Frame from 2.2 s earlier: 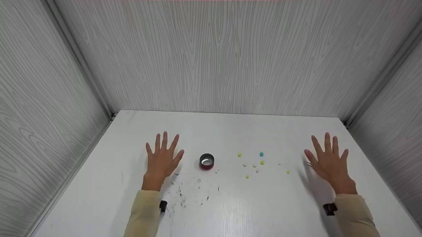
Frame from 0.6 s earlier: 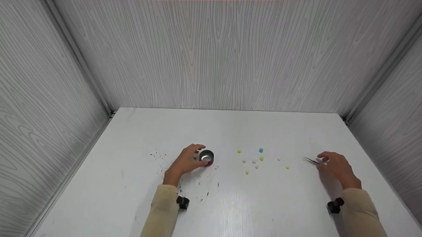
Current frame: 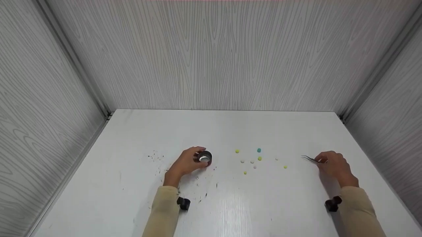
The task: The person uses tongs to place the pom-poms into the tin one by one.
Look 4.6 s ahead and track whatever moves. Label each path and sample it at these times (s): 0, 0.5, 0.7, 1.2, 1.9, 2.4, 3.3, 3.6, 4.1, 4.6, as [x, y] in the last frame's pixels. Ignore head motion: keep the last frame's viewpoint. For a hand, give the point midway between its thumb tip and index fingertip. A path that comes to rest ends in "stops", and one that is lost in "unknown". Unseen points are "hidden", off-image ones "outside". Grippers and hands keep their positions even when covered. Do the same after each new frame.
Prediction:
metal tweezers: [313, 160] [307, 154] [304, 152] [290, 149] [275, 148] [271, 148] [270, 148] [267, 146] [254, 146] [245, 147]
blue pom-pom: [259, 150] [259, 150] [259, 150] [259, 150] [259, 150] [259, 150] [259, 150] [256, 148] [243, 147] [233, 149]
right hand: [313, 160] [308, 154] [302, 151] [286, 147] [272, 145] [268, 145] [268, 145] [265, 144] [252, 143] [241, 145]

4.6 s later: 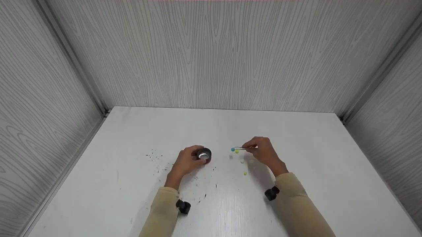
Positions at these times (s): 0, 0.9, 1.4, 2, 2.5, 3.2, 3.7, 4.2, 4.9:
metal tweezers: [245, 147] [224, 149] [220, 150] [221, 150] [228, 149] [246, 147] stops
blue pom-pom: [233, 149] [212, 152] [208, 153] [208, 154] hidden hidden hidden hidden hidden
right hand: [241, 145] [221, 147] [217, 147] [218, 148] [225, 146] [242, 144] [243, 145] stops

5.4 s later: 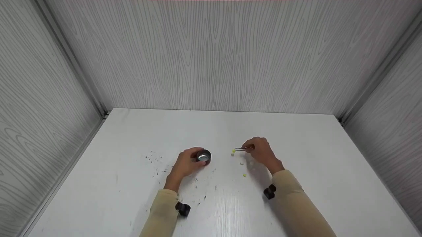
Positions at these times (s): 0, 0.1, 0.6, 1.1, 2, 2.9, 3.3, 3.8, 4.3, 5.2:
metal tweezers: [244, 149] [243, 148] [235, 147] [227, 149] [219, 152] [223, 150] [231, 149] [242, 151] [248, 153] [252, 159]
yellow pom-pom: [233, 151] [232, 150] [224, 150] [217, 151] [208, 154] [204, 159] stops
right hand: [241, 146] [240, 145] [233, 145] [225, 146] [217, 149] [221, 147] [228, 146] [238, 148] [244, 150] [249, 156]

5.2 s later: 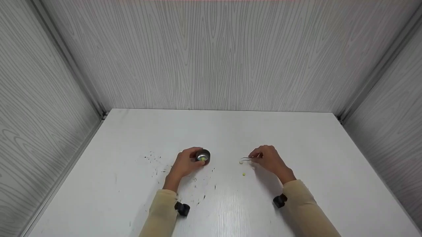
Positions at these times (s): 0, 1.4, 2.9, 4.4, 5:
metal tweezers: [251, 158] [251, 157] [233, 151] [216, 150] [214, 151]
white pom-pom: [241, 162] [241, 161] [222, 155] [206, 153] [203, 157]
right hand: [248, 155] [248, 155] [229, 148] [212, 147] [211, 147]

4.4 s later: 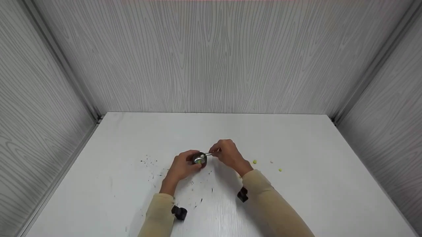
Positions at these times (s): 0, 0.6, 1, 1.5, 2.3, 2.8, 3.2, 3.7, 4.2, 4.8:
metal tweezers: [212, 153] [210, 153] [214, 153] [228, 154] [250, 158] [254, 160] [256, 160] stops
right hand: [208, 149] [207, 150] [211, 150] [224, 152] [245, 156] [249, 157] [252, 158] stops

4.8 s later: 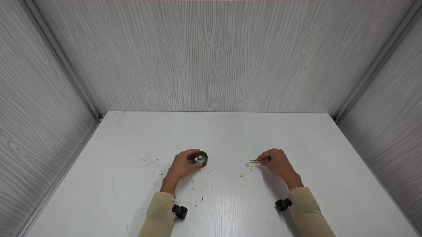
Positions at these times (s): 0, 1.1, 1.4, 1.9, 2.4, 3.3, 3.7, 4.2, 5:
metal tweezers: [258, 160] [243, 153] [234, 152] [223, 152] [216, 153] [218, 151] [225, 151] [240, 153] [258, 154]
white pom-pom: [247, 163] [231, 155] [223, 154] [213, 156] [206, 157] [202, 159] stops
right hand: [256, 157] [238, 150] [231, 149] [220, 149] [213, 150] [215, 148] [222, 148] [236, 150] [253, 152]

